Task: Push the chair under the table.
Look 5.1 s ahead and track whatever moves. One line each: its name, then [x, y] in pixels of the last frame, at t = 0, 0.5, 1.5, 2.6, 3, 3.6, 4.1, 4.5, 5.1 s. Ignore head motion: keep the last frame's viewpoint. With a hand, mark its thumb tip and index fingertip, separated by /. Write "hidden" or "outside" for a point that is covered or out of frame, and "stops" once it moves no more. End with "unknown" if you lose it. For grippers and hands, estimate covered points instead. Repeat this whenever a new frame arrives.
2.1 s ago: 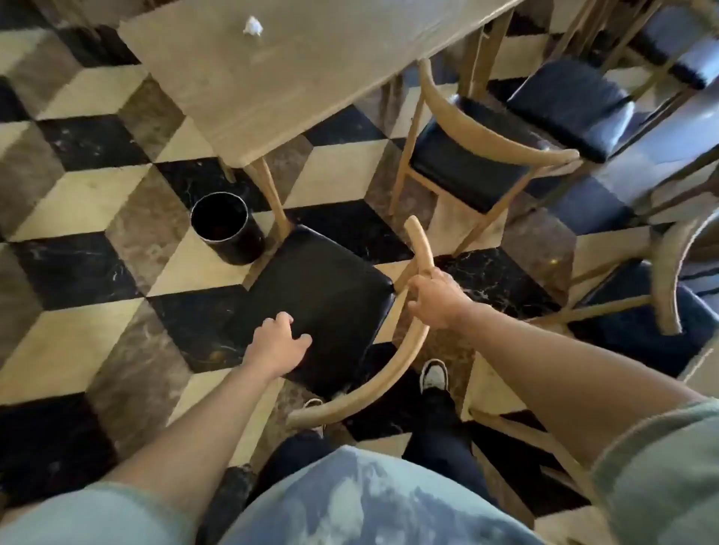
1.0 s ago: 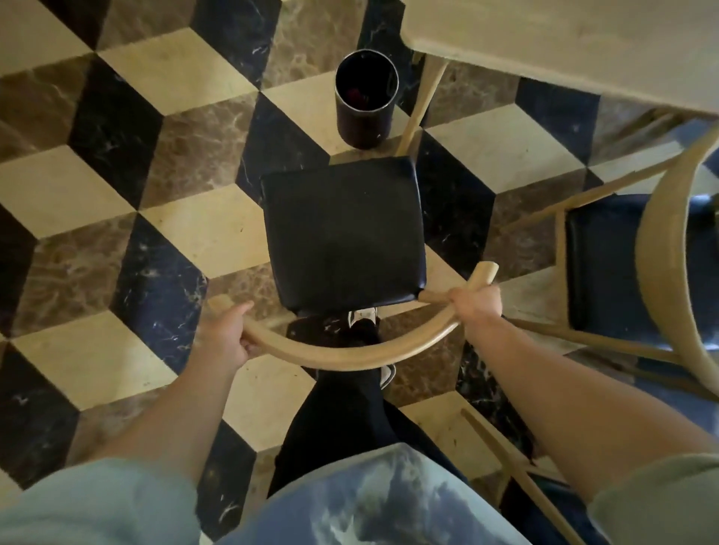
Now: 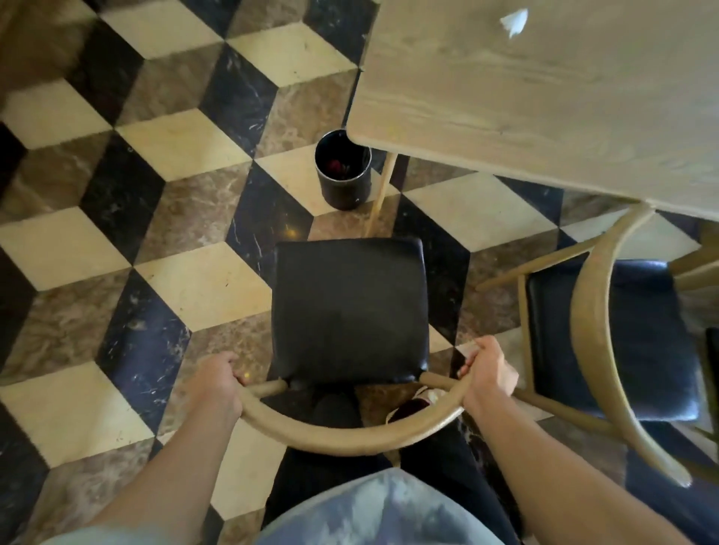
wooden chair with black seat: [351, 320] [460, 315] [472, 216] [465, 210] [466, 206] [460, 209] [475, 208] [541, 219] [541, 219]
left hand: [237, 357]/[236, 362] [342, 318]/[340, 324] [371, 208]/[366, 209] [396, 185]/[391, 184] [378, 153]/[388, 172] [368, 153]/[382, 172] [380, 157]/[362, 184] [439, 189]/[413, 192] [626, 255]/[620, 262]
right hand: [477, 344]/[471, 347] [623, 359]/[608, 365] [634, 254]/[600, 260] [589, 222]/[610, 229] [585, 223]/[603, 224] [581, 232]/[596, 232] [616, 225]/[587, 247] [647, 310]/[624, 311] [701, 475]/[675, 472]

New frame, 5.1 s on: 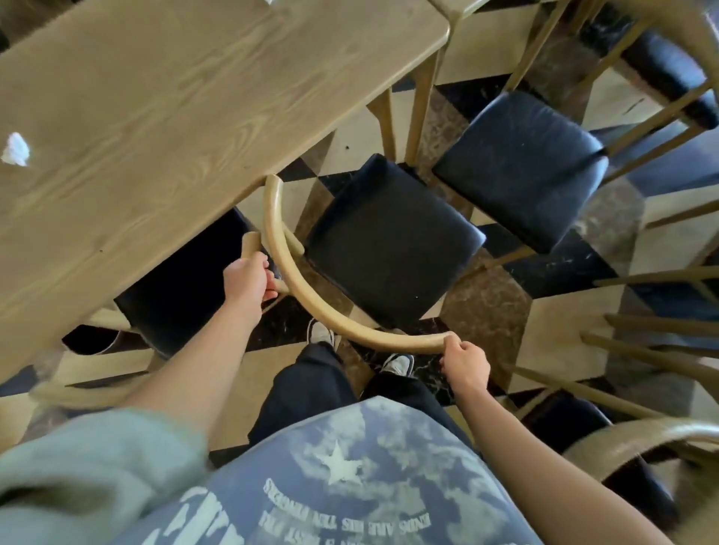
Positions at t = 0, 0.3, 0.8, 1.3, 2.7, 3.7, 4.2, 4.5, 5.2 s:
wooden chair with black seat: [388, 245] [388, 243] [390, 242] [391, 249] [358, 203] [346, 194] [342, 191] [346, 190] [344, 185]
left hand: [261, 260]/[268, 264] [275, 196]/[273, 205] [288, 193]/[274, 196] [296, 212]/[278, 219] [305, 236]/[297, 249] [310, 213]/[302, 220] [308, 212]/[301, 223] [316, 220]/[307, 229] [337, 268]/[346, 270]
right hand: [452, 336]/[440, 350] [440, 328]/[430, 339] [448, 322]/[443, 325] [506, 285]/[501, 288] [450, 113]/[453, 117] [416, 148]/[409, 142] [412, 145]/[411, 143] [410, 137]/[413, 138] [404, 160]/[405, 161]

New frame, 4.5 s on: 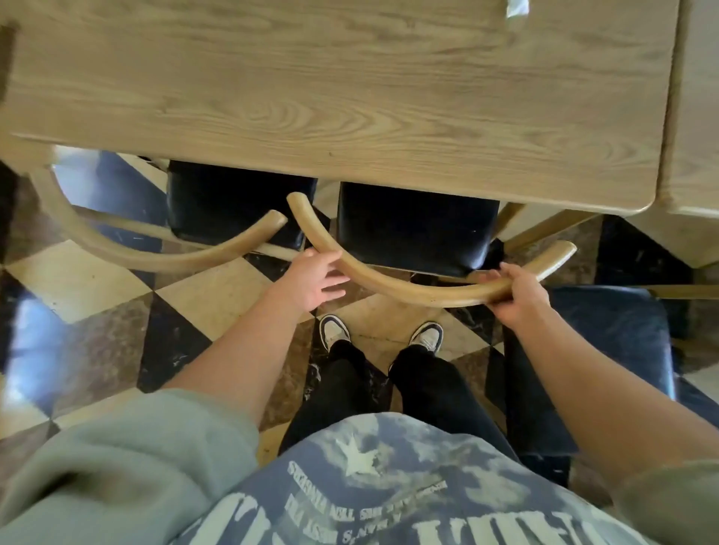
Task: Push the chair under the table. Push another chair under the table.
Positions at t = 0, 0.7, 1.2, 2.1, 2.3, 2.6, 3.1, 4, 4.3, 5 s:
wooden chair with black seat: [236, 208] [236, 208] [236, 208] [234, 212] [236, 211] [260, 186] stops
wooden chair with black seat: [601, 354] [601, 354] [601, 354] [601, 354] [601, 354] [601, 354] [601, 354] [601, 354] [601, 354] [612, 390]
left hand: [340, 255]/[332, 251] [313, 311]/[323, 315] [242, 298]/[253, 300] [137, 238]/[147, 247] [128, 234]/[142, 245] [182, 253]/[196, 274] [501, 375]/[479, 373] [689, 370]/[672, 380] [717, 395]/[706, 401] outside
right hand: [493, 270]/[496, 271] [465, 284]/[470, 280] [412, 298]/[419, 309] [250, 223]/[270, 233] [242, 221]/[246, 239] [302, 265]/[295, 277] [531, 506]/[515, 494] outside outside outside

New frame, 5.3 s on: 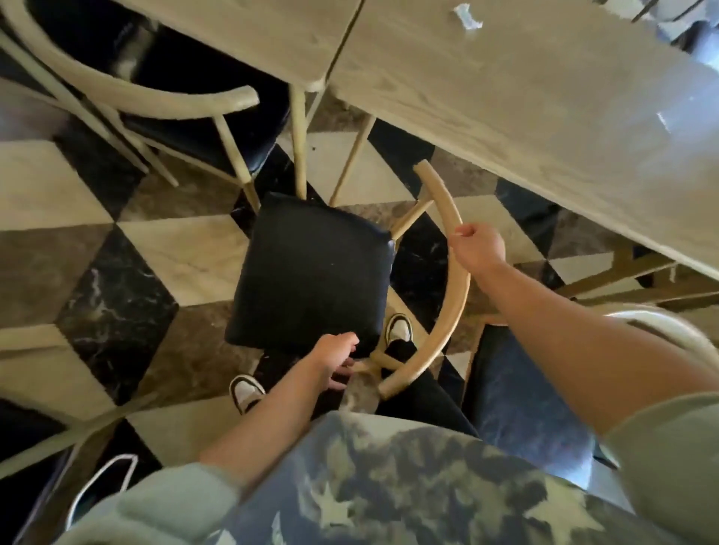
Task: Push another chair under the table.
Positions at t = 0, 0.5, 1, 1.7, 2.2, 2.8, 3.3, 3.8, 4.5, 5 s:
wooden chair with black seat: [320, 279] [318, 280] [334, 293] [405, 255] [423, 235] [406, 228] [408, 230] [409, 223] [452, 204] [452, 204]
left hand: [354, 342]/[357, 354] [366, 371]/[372, 373] [321, 404]/[324, 409] [318, 251]/[324, 257] [361, 156]/[358, 159] [361, 143]/[350, 160] [386, 211]/[377, 211] [399, 192]/[391, 188] [431, 210]/[420, 231] [536, 267]/[524, 280]
right hand: [455, 235]/[455, 232] [421, 183]/[425, 186] [459, 245]/[467, 242] [546, 283]/[550, 287] [546, 261]/[551, 268] [515, 254]/[522, 261] [485, 264]/[490, 266] [494, 242]/[505, 245] [553, 262]/[535, 271] [561, 326]/[551, 320]

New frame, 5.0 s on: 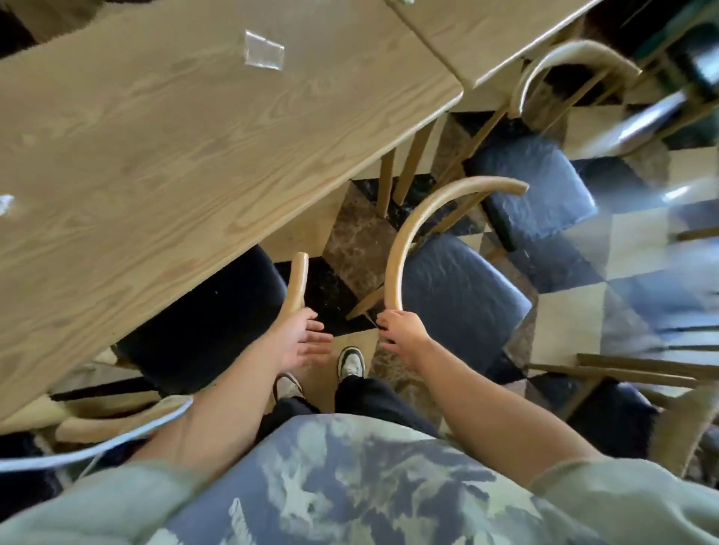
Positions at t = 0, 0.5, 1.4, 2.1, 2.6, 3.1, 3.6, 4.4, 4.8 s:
wooden chair with black seat: [458, 298] [488, 292] [509, 284] [538, 371] [531, 357] [521, 325] [470, 265] [377, 220] [381, 197]
left hand: [315, 316]/[322, 331] [390, 243]/[381, 249] [446, 259]/[438, 259] [453, 360]/[439, 358] [491, 278]/[461, 263] [471, 260]/[468, 256] [394, 254]/[389, 251] [339, 284]/[337, 287] [334, 238]/[338, 240]
right hand: [380, 322]/[372, 320] [400, 294]/[393, 300] [464, 342]/[457, 349] [512, 464]/[507, 471] [494, 441]/[479, 459] [502, 429]/[505, 434] [532, 349]/[533, 350] [466, 207]/[462, 200] [449, 164]/[447, 156]

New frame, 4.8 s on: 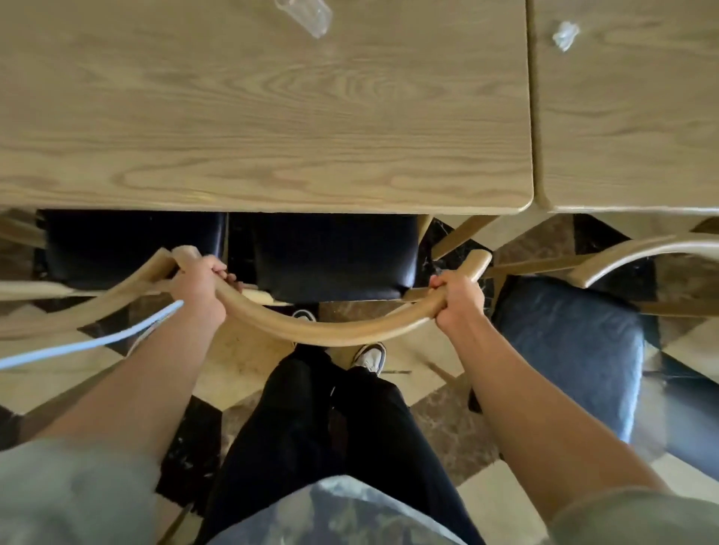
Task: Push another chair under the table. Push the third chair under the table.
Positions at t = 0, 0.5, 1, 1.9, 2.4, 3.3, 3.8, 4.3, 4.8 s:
wooden chair with black seat: [335, 258] [331, 250] [338, 240] [338, 240] [338, 240] hidden hidden hidden hidden
wooden chair with black seat: [567, 354] [567, 354] [567, 354] [567, 354] [567, 354] [612, 434] [600, 487] [585, 481] [612, 472]
left hand: [225, 267]/[220, 273] [183, 227]/[208, 241] [225, 280]/[233, 289] [578, 316]/[553, 336] [604, 258]/[575, 248] [709, 425]/[663, 417] [661, 533]/[616, 517] outside outside
right hand: [434, 286]/[439, 276] [434, 245]/[435, 261] [452, 284]/[451, 293] [642, 432]/[606, 422] [641, 423]/[630, 413] [676, 446]/[636, 416] outside outside outside

